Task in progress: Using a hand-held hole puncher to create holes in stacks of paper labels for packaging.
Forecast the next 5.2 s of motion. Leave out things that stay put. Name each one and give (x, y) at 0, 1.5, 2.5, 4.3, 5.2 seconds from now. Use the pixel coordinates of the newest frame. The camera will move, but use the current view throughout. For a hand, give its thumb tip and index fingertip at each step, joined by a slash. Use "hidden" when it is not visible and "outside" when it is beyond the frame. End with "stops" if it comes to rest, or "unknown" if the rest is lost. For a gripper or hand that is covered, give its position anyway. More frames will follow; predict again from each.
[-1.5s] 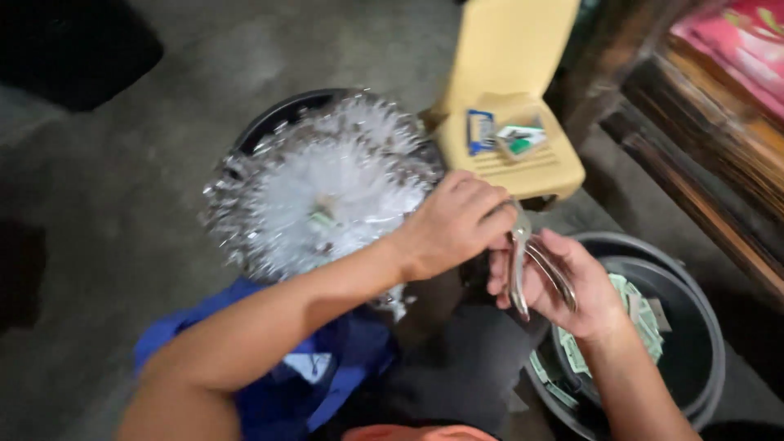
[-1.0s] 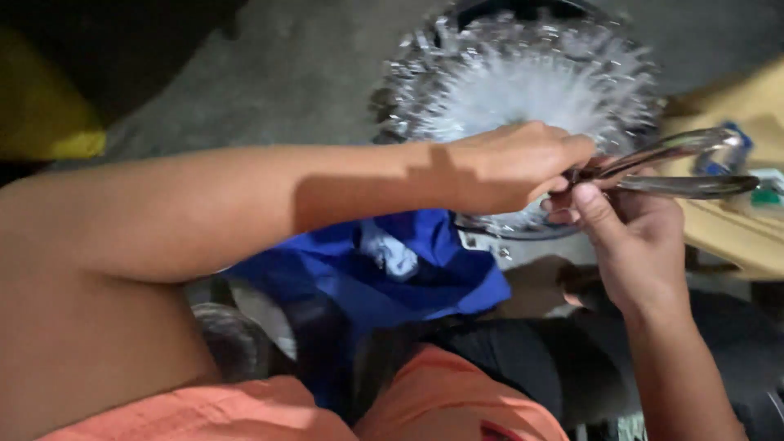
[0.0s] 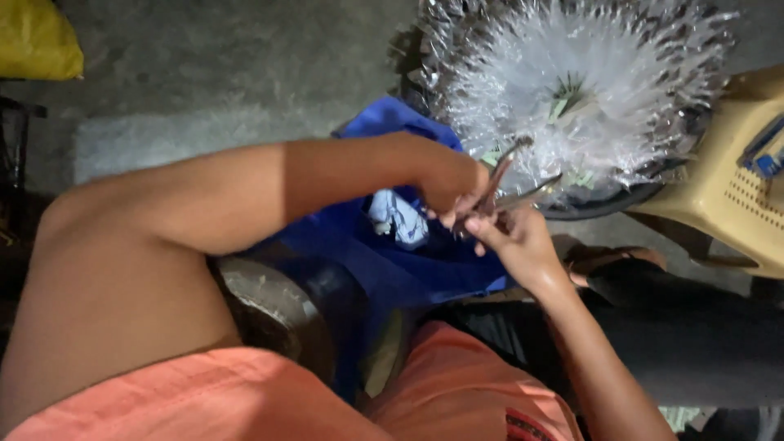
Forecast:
metal plier-style hole puncher: (492, 200) outside outside stops
small dark basin of labels: (680, 418) (680, 418) (665, 412) outside outside
left hand: (444, 228)/(449, 221) (541, 188)/(574, 184) (651, 329)/(647, 326) (657, 328)/(663, 307) (653, 346)/(669, 336)
right hand: (467, 217)/(476, 240) (769, 243)/(770, 238) outside unknown

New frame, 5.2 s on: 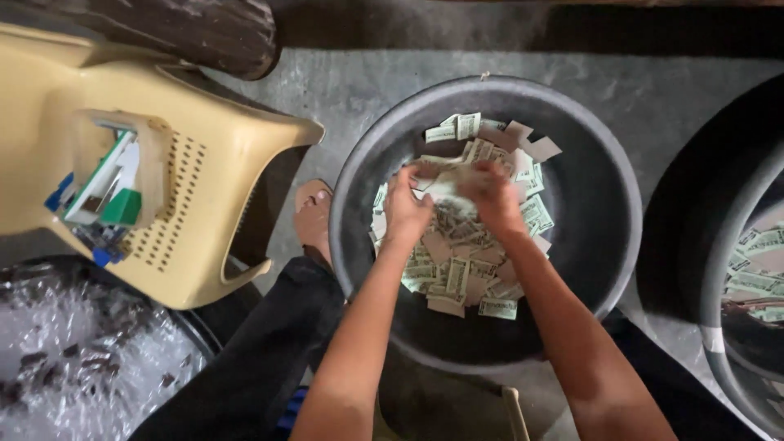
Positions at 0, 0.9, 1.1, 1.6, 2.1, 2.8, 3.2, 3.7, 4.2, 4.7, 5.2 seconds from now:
stack of green paper labels: (451, 180) (479, 190) (485, 192) (388, 154) (126, 268) (141, 259) (143, 264) (149, 274) (149, 263) (133, 262) (141, 269)
left hand: (428, 197)/(417, 172) (443, 189)/(430, 183) (414, 190)/(408, 182) (349, 145)/(347, 122) (82, 282)/(89, 262) (102, 269)/(95, 257) (99, 271)/(91, 259) (143, 258)/(75, 264) (97, 278)/(95, 256) (112, 269)/(85, 260) (122, 265)/(84, 262)
right hand: (462, 189)/(471, 168) (483, 212)/(503, 183) (503, 209)/(525, 182) (371, 199)/(396, 156) (158, 279)/(104, 246) (170, 278)/(125, 228) (168, 274)/(134, 232) (169, 275)/(143, 248) (175, 271)/(135, 231) (159, 275)/(118, 230) (169, 271)/(126, 244)

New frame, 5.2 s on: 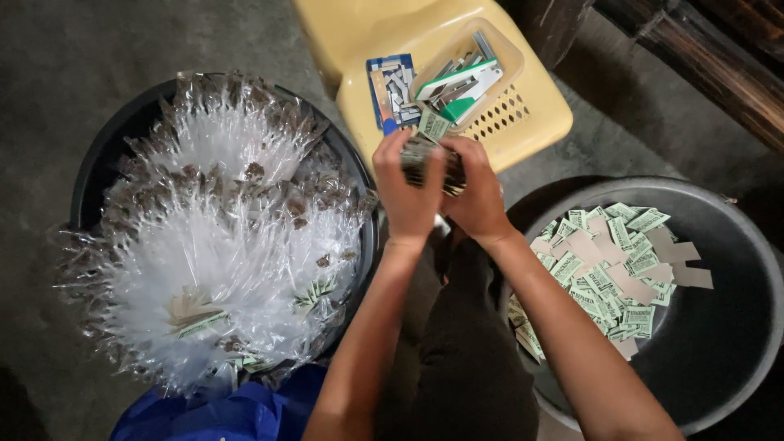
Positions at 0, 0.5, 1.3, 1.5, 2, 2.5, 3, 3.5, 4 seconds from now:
left hand: (439, 154)/(408, 130) (440, 152)/(409, 131) (400, 147)/(412, 139) (391, 152)/(405, 141) (414, 151)/(404, 134) (403, 143)/(376, 125) (398, 146)/(383, 126) (427, 149)/(398, 125) (399, 138)/(393, 128)

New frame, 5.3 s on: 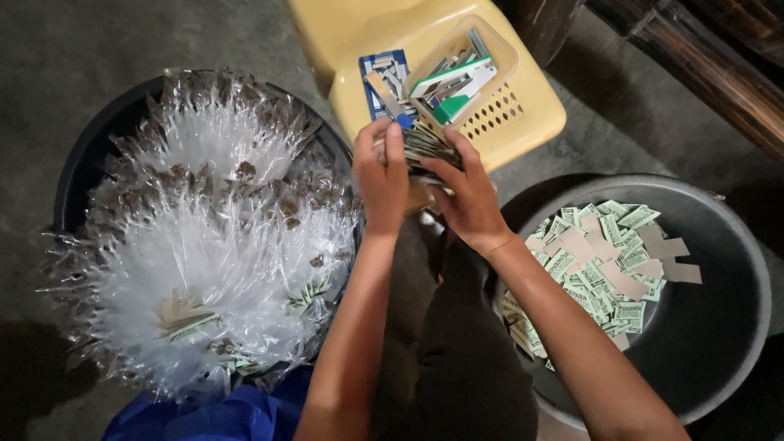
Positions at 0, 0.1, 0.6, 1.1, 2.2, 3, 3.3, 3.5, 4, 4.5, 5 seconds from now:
stack of green paper labels: (424, 149) (423, 149) (425, 152) (428, 154) (434, 153) (437, 150) (440, 155) (435, 154) (432, 166) (430, 161) (424, 166)
left hand: (396, 128)/(390, 121) (399, 127)/(394, 120) (379, 142)/(385, 127) (444, 151)/(403, 117) (417, 138)/(395, 115) (459, 135)/(426, 103) (425, 125)/(420, 105) (447, 132)/(430, 118) (401, 133)/(401, 128) (401, 130)/(387, 116) (372, 138)/(381, 122)
right hand: (431, 184)/(426, 158) (434, 180)/(428, 160) (438, 180)/(454, 136) (435, 182)/(448, 139) (435, 183)/(451, 159) (438, 180)/(456, 157) (441, 182)/(458, 139) (444, 175)/(448, 147) (422, 190)/(453, 135) (427, 187)/(451, 138) (424, 186)/(443, 135)

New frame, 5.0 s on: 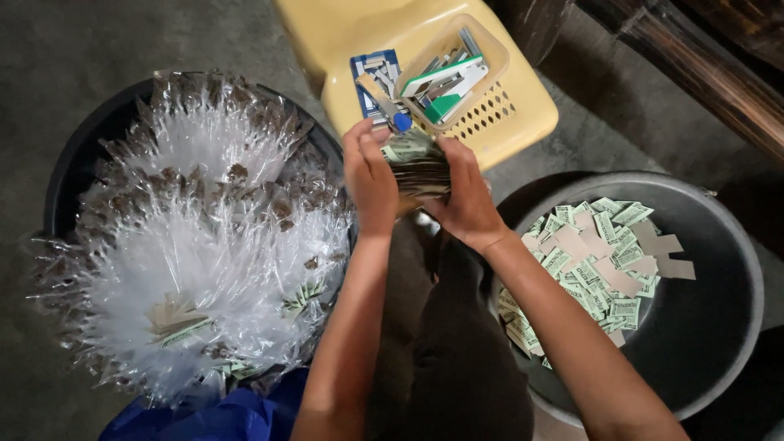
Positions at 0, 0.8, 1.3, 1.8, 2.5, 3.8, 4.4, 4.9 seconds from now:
left hand: (365, 137)/(374, 121) (382, 137)/(391, 127) (405, 135)/(398, 122) (396, 136)/(387, 122) (384, 131)/(386, 118) (362, 127)/(373, 122) (391, 131)/(386, 120) (380, 127)/(390, 119)

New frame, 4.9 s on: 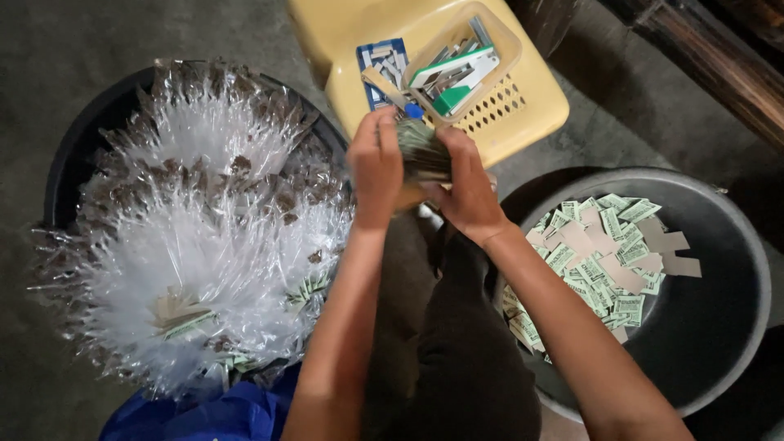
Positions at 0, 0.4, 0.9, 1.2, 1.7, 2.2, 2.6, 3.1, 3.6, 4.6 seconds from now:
stack of green paper labels: (420, 151) (425, 156) (434, 162) (437, 165) (415, 169) (439, 206) (389, 144) (420, 153) (419, 148) outside
left hand: (386, 120)/(396, 112) (403, 134)/(403, 110) (425, 141)/(424, 121) (431, 149)/(422, 125) (433, 154)/(433, 164) (475, 208)/(468, 168) (426, 150)/(403, 131) (425, 164)/(413, 115) (429, 156)/(415, 123) outside
right hand: (423, 175)/(434, 130) (413, 180)/(439, 124) (423, 181)/(442, 132) (427, 181)/(441, 135) (422, 212)/(458, 154) (430, 269)/(456, 150) (460, 209)/(481, 169) (426, 202)/(435, 196) (465, 225)/(475, 213) outside

